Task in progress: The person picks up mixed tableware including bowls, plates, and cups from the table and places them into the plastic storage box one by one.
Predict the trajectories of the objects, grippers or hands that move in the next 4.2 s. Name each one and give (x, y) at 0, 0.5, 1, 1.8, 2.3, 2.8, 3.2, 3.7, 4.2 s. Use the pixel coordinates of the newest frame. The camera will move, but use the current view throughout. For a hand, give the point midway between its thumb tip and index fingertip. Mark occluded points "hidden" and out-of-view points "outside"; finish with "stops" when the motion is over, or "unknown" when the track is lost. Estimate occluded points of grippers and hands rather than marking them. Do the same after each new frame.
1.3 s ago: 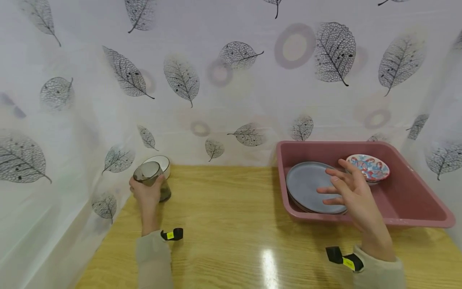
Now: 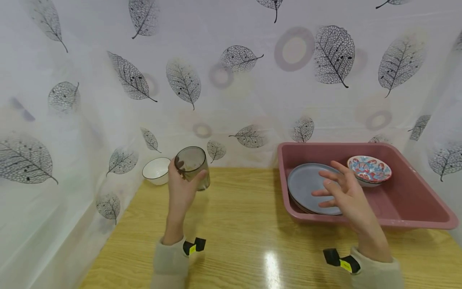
smoky translucent cup: (193, 167) (221, 174) (244, 188) (270, 205) (274, 205) (299, 194) (328, 178) (351, 170) (369, 167)
left hand: (191, 163) (216, 169) (242, 182) (270, 201) (272, 200) (273, 197) (277, 194) (283, 189) (289, 194)
right hand: (328, 170) (312, 174) (285, 189) (270, 202) (274, 203) (300, 188) (332, 176) (360, 172) (378, 163)

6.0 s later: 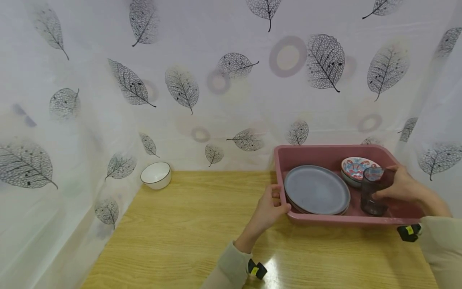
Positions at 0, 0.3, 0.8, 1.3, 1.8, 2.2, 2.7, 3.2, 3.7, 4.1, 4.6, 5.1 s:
smoky translucent cup: (377, 191) (379, 191) (382, 191) (385, 191) stops
left hand: (287, 197) (287, 196) (287, 196) (287, 197) (286, 197) (281, 196) (258, 185) (214, 178) (182, 175) (143, 185) (146, 189) (150, 186)

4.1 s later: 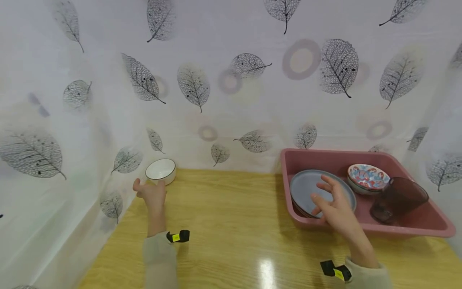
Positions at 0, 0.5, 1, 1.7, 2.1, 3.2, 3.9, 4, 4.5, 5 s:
white bowl with dark rim: (161, 172) (161, 172) (161, 172) (161, 172) (163, 171) (165, 175) (166, 179) (166, 180) (172, 183) (174, 181)
left hand: (149, 181) (151, 185) (155, 183) (149, 182) (148, 179) (155, 184) (159, 185) (160, 186) (165, 190) (167, 186)

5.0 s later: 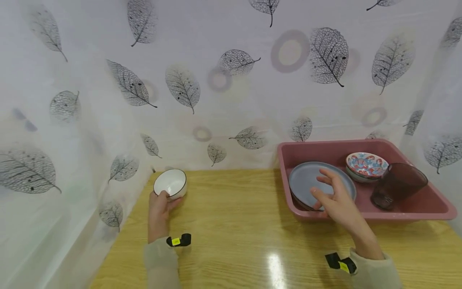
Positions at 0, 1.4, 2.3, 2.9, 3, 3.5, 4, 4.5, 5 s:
white bowl with dark rim: (170, 185) (211, 165) (256, 174) (293, 194) (294, 195) (297, 196) (301, 191) (312, 185) (329, 177)
left hand: (164, 190) (200, 171) (241, 175) (277, 189) (279, 190) (281, 190) (287, 186) (289, 185) (292, 195)
right hand: (317, 178) (316, 177) (313, 174) (309, 179) (309, 180) (309, 183) (313, 180) (326, 179) (344, 173)

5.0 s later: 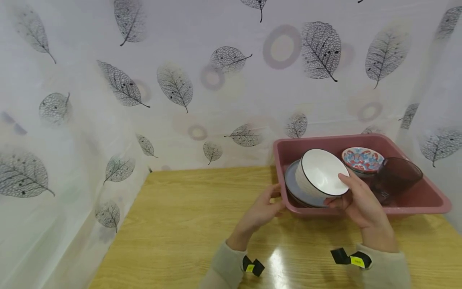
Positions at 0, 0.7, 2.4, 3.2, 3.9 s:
white bowl with dark rim: (323, 174) (326, 169) (361, 138) (363, 145) (362, 149)
right hand: (336, 170) (341, 168) (380, 140) (380, 146) (379, 153)

